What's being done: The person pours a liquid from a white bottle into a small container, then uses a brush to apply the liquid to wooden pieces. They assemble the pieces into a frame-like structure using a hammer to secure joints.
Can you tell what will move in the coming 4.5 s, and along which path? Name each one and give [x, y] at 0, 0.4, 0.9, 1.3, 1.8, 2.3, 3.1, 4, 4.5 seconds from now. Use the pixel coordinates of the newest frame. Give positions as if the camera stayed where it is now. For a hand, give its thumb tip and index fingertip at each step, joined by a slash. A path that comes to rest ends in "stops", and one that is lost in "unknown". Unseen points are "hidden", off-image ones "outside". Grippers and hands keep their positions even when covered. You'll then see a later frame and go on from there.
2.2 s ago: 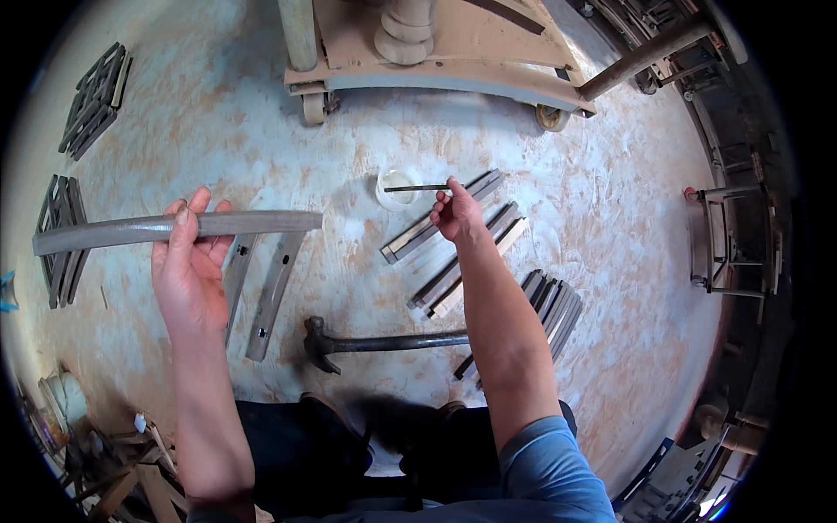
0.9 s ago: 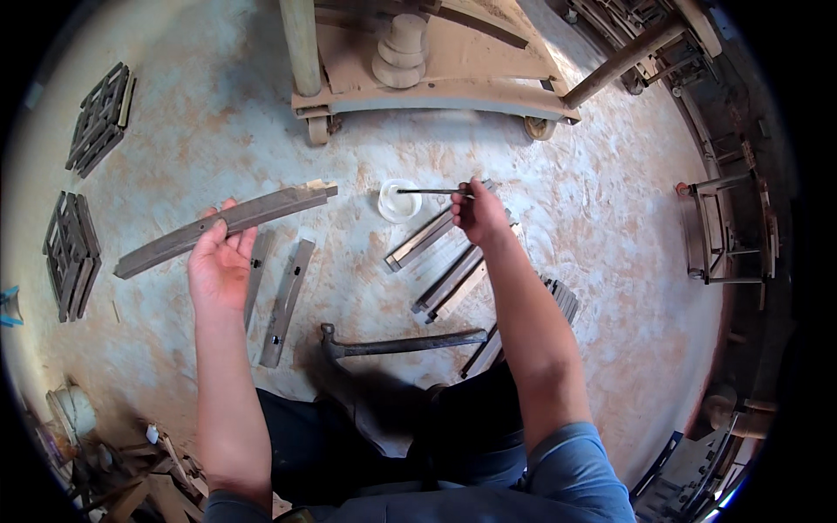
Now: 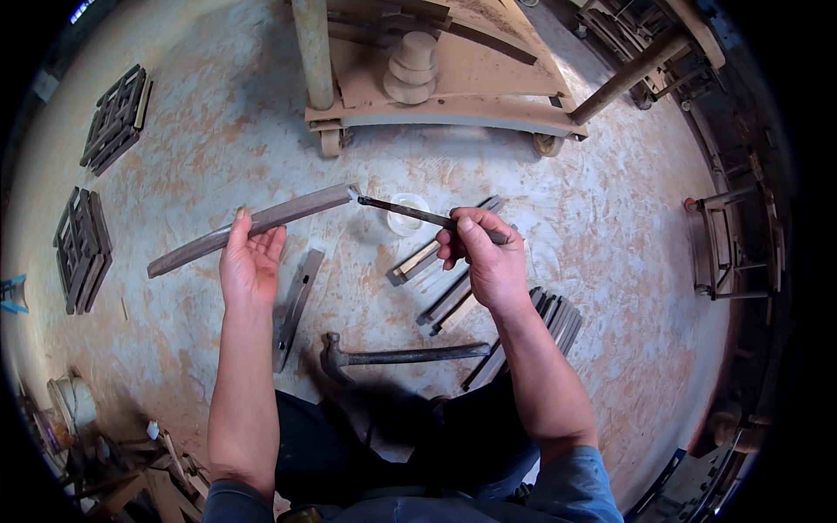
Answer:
dark wooden rail with tenons: [251, 225] [251, 223] [248, 225] [240, 228] [239, 232] [233, 238] [284, 218] [303, 244] [303, 240]
thin glue brush: [425, 216] [426, 214] [439, 212] [451, 205] [440, 218] [460, 205] [475, 185] [476, 208] [487, 207]
left hand: [242, 212]/[250, 215] [248, 211]/[254, 213] [253, 222]/[246, 210] [258, 228]/[244, 208] [260, 246]/[245, 213] [259, 251]/[239, 224] [283, 249]/[280, 235] [311, 255]/[304, 247] [317, 251]/[299, 229]
right hand: [461, 218]/[448, 215] [467, 215]/[454, 213] [464, 221]/[457, 214] [481, 211]/[469, 209] [465, 217]/[454, 219] [494, 203]/[478, 210] [528, 201]/[510, 199] [487, 218]/[479, 210] [497, 216]/[490, 209]

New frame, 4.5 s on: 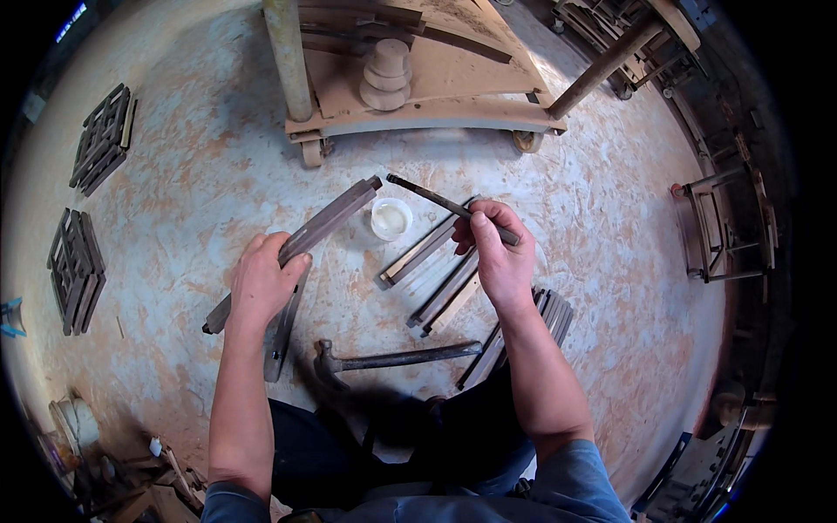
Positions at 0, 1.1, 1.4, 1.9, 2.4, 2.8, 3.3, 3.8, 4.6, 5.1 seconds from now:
dark wooden rail with tenons: [288, 250] [292, 249] [291, 249] [288, 248] [271, 236] [211, 239] [211, 236] [215, 239] [230, 256] [232, 258]
thin glue brush: [445, 204] [441, 207] [444, 205] [436, 209] [407, 216] [400, 231] stops
black claw hammer: [390, 358] [390, 358] [390, 358] [390, 358] [390, 358] [390, 358] [386, 359] [388, 365] [419, 265] [403, 270]
left hand: [302, 259]/[283, 239] [297, 259]/[294, 233] [293, 258]/[294, 233] [299, 257]/[306, 222] [280, 247]/[268, 224] [211, 229]/[224, 223] [224, 222]/[217, 232] [229, 229]/[221, 241] [246, 251]/[235, 248] [244, 251]/[233, 248]
right hand: [473, 214]/[466, 208] [461, 210]/[454, 210] [464, 206]/[456, 208] [453, 213]/[446, 214] [417, 213]/[418, 216] [429, 232]/[430, 237] [383, 377]/[386, 359] [393, 372]/[399, 361] [418, 280]/[424, 286] [405, 297]/[414, 298]

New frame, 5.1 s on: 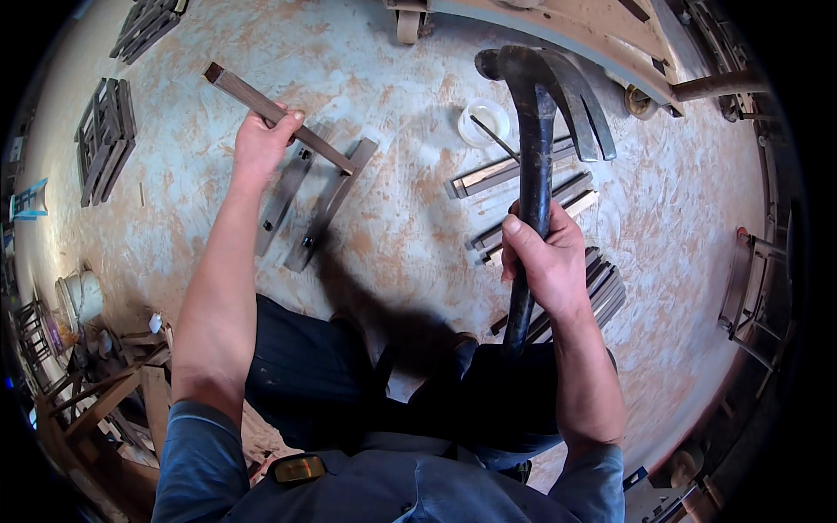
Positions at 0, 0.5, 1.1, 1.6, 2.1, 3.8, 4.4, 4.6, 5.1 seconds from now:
dark wooden rail with tenons: [282, 120] [291, 119] [299, 140] [308, 160] [310, 168] [315, 154] stops
black claw hammer: [535, 183] [525, 177] [456, 133] [359, 144] [373, 154] [447, 225] [432, 261] stops
left hand: [300, 113]/[287, 109] [315, 122]/[301, 113] [334, 147]/[316, 138] [333, 168]/[331, 155] [341, 161]/[331, 151] [331, 150]/[317, 135] [333, 161]/[305, 147] [330, 206]/[307, 199] [368, 228]/[348, 202]
right hand: [504, 218]/[511, 223] [493, 218]/[499, 216] [465, 204]/[475, 132] [408, 206]/[455, 176] [414, 210]/[463, 178] [428, 231]/[448, 230] [463, 221]/[475, 225] [502, 217]/[509, 230] [497, 225]/[495, 239]

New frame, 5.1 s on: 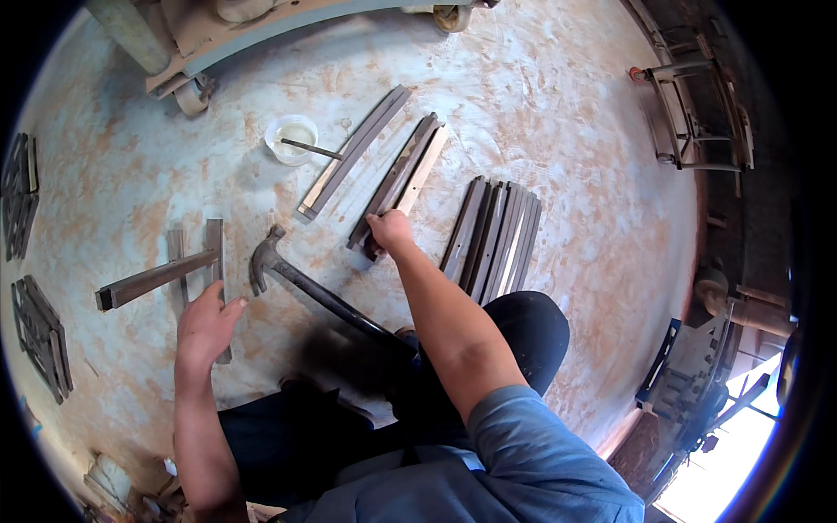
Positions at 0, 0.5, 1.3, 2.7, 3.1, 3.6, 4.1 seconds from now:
thin glue brush: [311, 149] [311, 149] [311, 149] [317, 126] [321, 137] [353, 87] [347, 96]
dark wooden rail with tenons: [356, 150] [357, 147] [397, 170] [182, 257] [179, 278] [177, 275] [172, 272]
left hand: [240, 303]/[218, 288] [231, 305]/[207, 283] [266, 277]/[247, 250] [204, 240]/[233, 251] [212, 251]/[249, 265] [226, 245]/[238, 259] [229, 240]/[241, 256]
right hand: [370, 216]/[378, 229] [326, 187]/[335, 212] [391, 195]/[369, 209] [318, 118]/[315, 121] [342, 111]/[337, 127] [407, 68]/[385, 84] [399, 69]/[383, 87]

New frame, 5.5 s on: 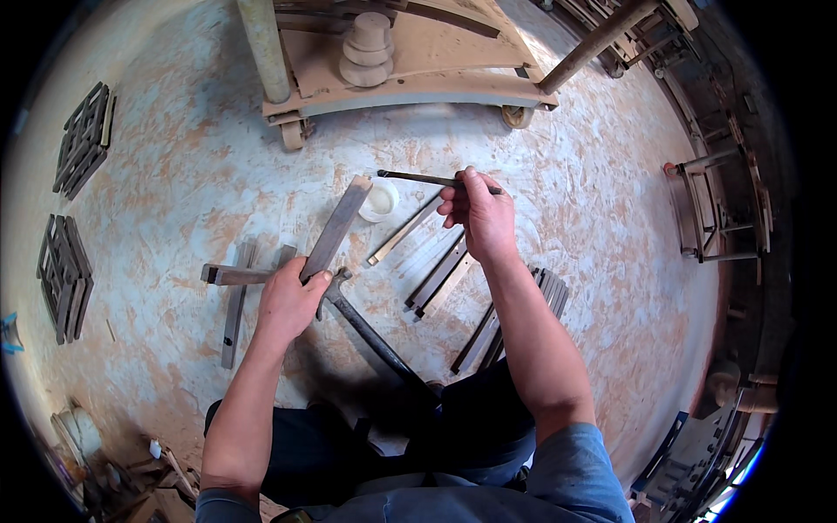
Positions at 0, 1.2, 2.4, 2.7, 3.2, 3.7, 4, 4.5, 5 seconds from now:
thin glue brush: [434, 180] [433, 183] [461, 164] [453, 161] [427, 191] [369, 203] [366, 211] [395, 213] [400, 223]
dark wooden rail with tenons: [313, 272] [310, 271] [132, 265] [162, 203] [174, 204] [164, 208] [164, 209] [160, 211] [151, 227]
left hand: [326, 275]/[309, 268] [317, 279]/[302, 257] [59, 245]/[80, 203] [108, 205]/[127, 198] [134, 198]/[151, 191] [126, 201]/[150, 192] [137, 199]/[148, 195] [148, 212]/[134, 194] [145, 262]/[112, 226]
right hand: [470, 168]/[458, 177] [443, 188]/[438, 186] [522, 165]/[498, 170] [539, 173]/[510, 172] [472, 213]/[456, 208] [396, 271]/[396, 254] [392, 272]/[393, 257] [406, 256]/[410, 237] [416, 263]/[415, 246]

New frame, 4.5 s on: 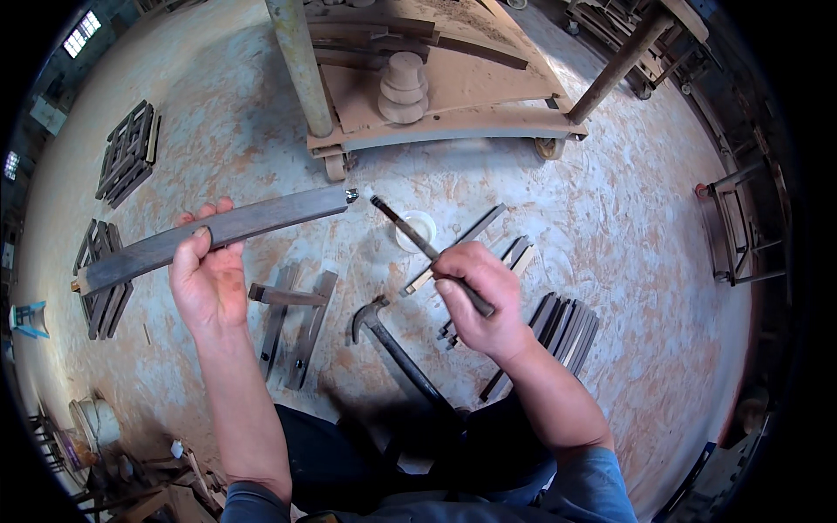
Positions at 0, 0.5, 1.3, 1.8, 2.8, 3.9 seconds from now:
thin glue brush: [425, 248] [427, 257] [461, 252] [444, 278] [436, 242] [426, 244]
dark wooden rail with tenons: [213, 233] [207, 247] [200, 273] [197, 291] [156, 342] [344, 393]
left hand: [202, 233]/[189, 216] [200, 277]/[170, 243] [117, 298]/[145, 236] [104, 309]/[133, 248] [128, 351]/[152, 310] [309, 380]/[330, 379]
right hand: [437, 286]/[440, 269] [444, 293]/[444, 278] [516, 237]/[498, 255] [491, 256]/[475, 276] [455, 235]/[453, 242] [340, 410]/[326, 385]

